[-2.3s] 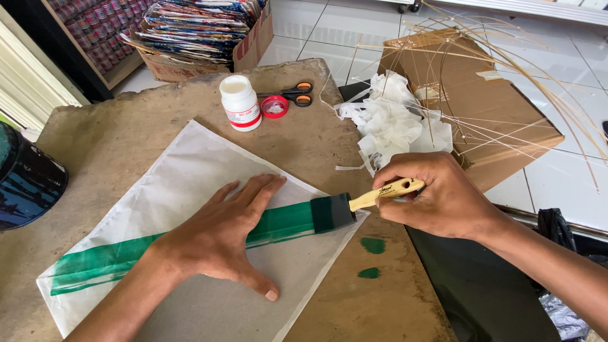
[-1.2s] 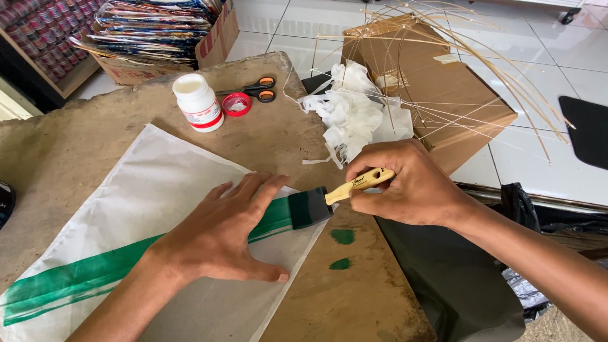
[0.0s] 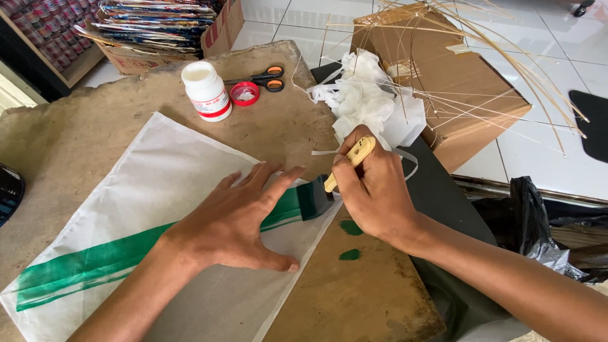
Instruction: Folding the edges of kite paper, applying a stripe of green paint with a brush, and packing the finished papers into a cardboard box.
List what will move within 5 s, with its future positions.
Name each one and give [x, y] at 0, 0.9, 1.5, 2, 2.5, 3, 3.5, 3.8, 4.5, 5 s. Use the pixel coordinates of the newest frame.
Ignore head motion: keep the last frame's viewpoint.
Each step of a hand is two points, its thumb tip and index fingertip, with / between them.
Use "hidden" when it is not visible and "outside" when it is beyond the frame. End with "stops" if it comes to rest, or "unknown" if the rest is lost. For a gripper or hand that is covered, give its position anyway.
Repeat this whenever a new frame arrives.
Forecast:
paintbrush with wooden handle: [333, 181] [345, 178] [382, 155] [333, 175] [351, 178] [385, 144] [286, 162] [199, 198] [47, 265] [32, 277]
white paper kite with green stripe: [171, 242] [179, 230] [177, 231] [174, 235] [173, 235] [179, 242] [185, 251] [185, 251] [174, 262] [171, 256]
left hand: [293, 272]/[304, 175] [290, 272]/[308, 166] [292, 269]/[309, 162] [297, 269]/[303, 154] [296, 269]/[298, 152] [292, 265]/[290, 143] [174, 262]/[179, 183] [103, 327]/[77, 199] outside/[11, 224] outside/[19, 224]
right hand: [341, 159]/[346, 165] [348, 157]/[355, 164] [398, 129]/[398, 145] [341, 156]/[348, 168] [361, 156]/[361, 170] [410, 122]/[415, 127] [302, 147]/[305, 149] [207, 183]/[208, 185] [44, 256]/[58, 258] [37, 271]/[42, 274]

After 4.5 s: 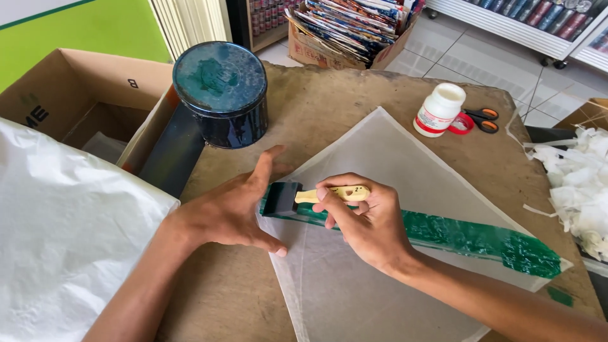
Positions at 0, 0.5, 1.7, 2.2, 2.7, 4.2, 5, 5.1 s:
paintbrush with wooden handle: [312, 197] [305, 200] [340, 210] [402, 219] [426, 229] [551, 263] outside outside
white paper kite with green stripe: [389, 242] [389, 237] [390, 239] [386, 236] [393, 241] [390, 232] [391, 228] [395, 230]
left hand: [286, 260]/[287, 152] [286, 259]/[286, 155] [285, 262]/[286, 157] [283, 260]/[280, 182] [352, 262]/[363, 165] [359, 274]/[408, 178] [355, 273]/[410, 178] [360, 275]/[413, 179]
right hand: [318, 190]/[315, 195] [313, 199]/[309, 202] [355, 216]/[348, 210] [415, 226]/[406, 218] [434, 238]/[427, 226] [552, 272]/[540, 258] outside outside

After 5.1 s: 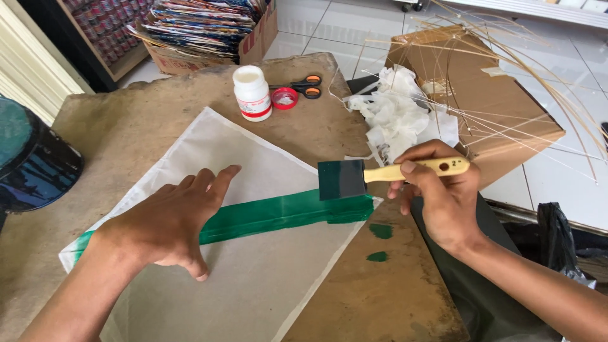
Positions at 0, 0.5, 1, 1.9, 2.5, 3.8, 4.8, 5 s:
paintbrush with wooden handle: [388, 174] [280, 162] [176, 179] [51, 131] outside outside stops
white paper kite with green stripe: [219, 230] [220, 244] [208, 242] [181, 242] [185, 241] [219, 240] stops
left hand: [204, 286]/[237, 171] [128, 256]/[144, 188] [51, 242]/[63, 213] [32, 238]/[22, 224] [34, 223]/[22, 214] [73, 243]/[75, 229] [50, 236]/[35, 221] [47, 233]/[27, 220]
right hand: [407, 165]/[399, 168] [302, 151]/[298, 151] [202, 164]/[198, 161] [87, 119]/[101, 118] [31, 112]/[43, 114] [97, 212]/[91, 209] [79, 234]/[85, 228] [76, 229]/[81, 223]

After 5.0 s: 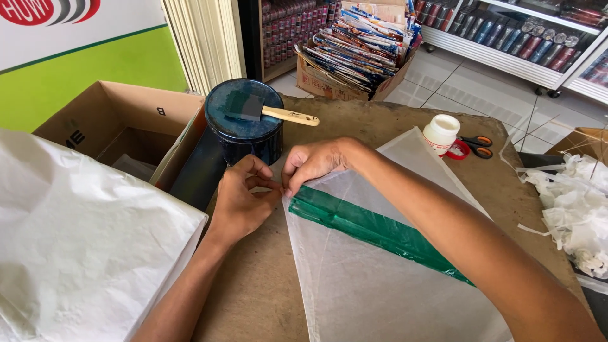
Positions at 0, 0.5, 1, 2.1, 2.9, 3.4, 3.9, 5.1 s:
white paper kite with green stripe: [404, 252] [405, 251] [373, 269] [395, 216] [167, 199] [148, 120] [185, 107] [152, 135]
left hand: [279, 193]/[271, 179] [274, 187]/[266, 175] [293, 187]/[270, 163] [210, 131]/[211, 137] outside outside [95, 191]/[69, 203] [156, 138]/[151, 137]
right hand: [284, 196]/[284, 193] [280, 193]/[281, 191] [289, 173]/[288, 172] [381, 68]/[381, 67] [120, 38]/[125, 41] [185, 4]/[185, 6] [241, 14]/[250, 17] [195, 45]/[211, 29]

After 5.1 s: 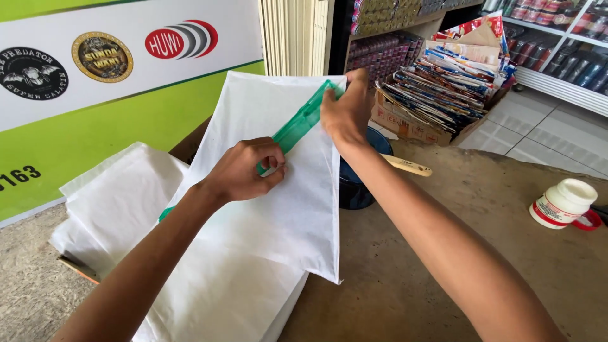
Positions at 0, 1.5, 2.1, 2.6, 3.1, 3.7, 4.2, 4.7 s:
white paper kite with green stripe: [275, 166] [291, 154] [314, 149] [264, 176] [240, 178] [246, 192] [235, 186] [238, 187]
stack of white paper sheets: [166, 242] [178, 253] [193, 283] [176, 252] [178, 261] [186, 246] [147, 227] [146, 229]
left hand: [283, 171]/[279, 170] [311, 286]/[299, 271] [197, 203]/[213, 206] [109, 147]/[131, 139] [152, 129]/[166, 132] [173, 110]/[185, 119] [94, 83]/[120, 91] [94, 86]/[115, 93]
right hand: [328, 92]/[343, 78] [362, 83]/[376, 76] [381, 65]/[397, 48] [302, 86]/[309, 84] [263, 128]/[271, 122] [253, 145]/[261, 138] [266, 140]/[274, 137] [256, 132]/[266, 125]

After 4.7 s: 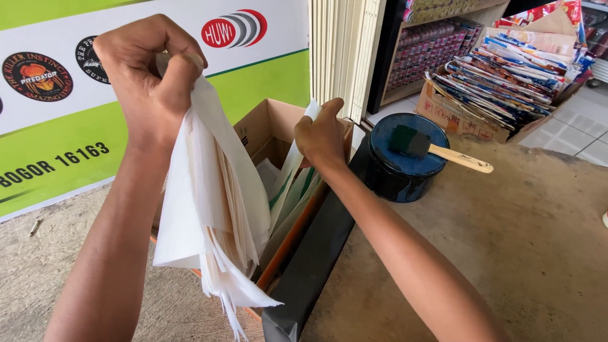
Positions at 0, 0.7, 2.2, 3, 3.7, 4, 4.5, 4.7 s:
white paper kite with green stripe: [288, 171] [287, 162] hidden hidden hidden hidden [300, 148] hidden
stack of white paper sheets: [214, 199] [215, 198] [273, 229] [306, 234] [301, 225] [286, 214] [259, 236] [260, 235]
left hand: [185, 68]/[200, 74] [192, 63]/[202, 75] [345, 128]/[340, 141] [351, 147]/[364, 132] [249, 129]/[234, 145] [244, 109]/[229, 122] [224, 151]/[215, 157] [229, 147]/[215, 155]
right hand: [309, 119]/[319, 112] [315, 106]/[316, 100] [259, 128]/[251, 144] [269, 152]/[258, 150] [275, 170]/[255, 146] [276, 156]/[253, 132] [241, 186]/[228, 164] [255, 180]/[247, 164]

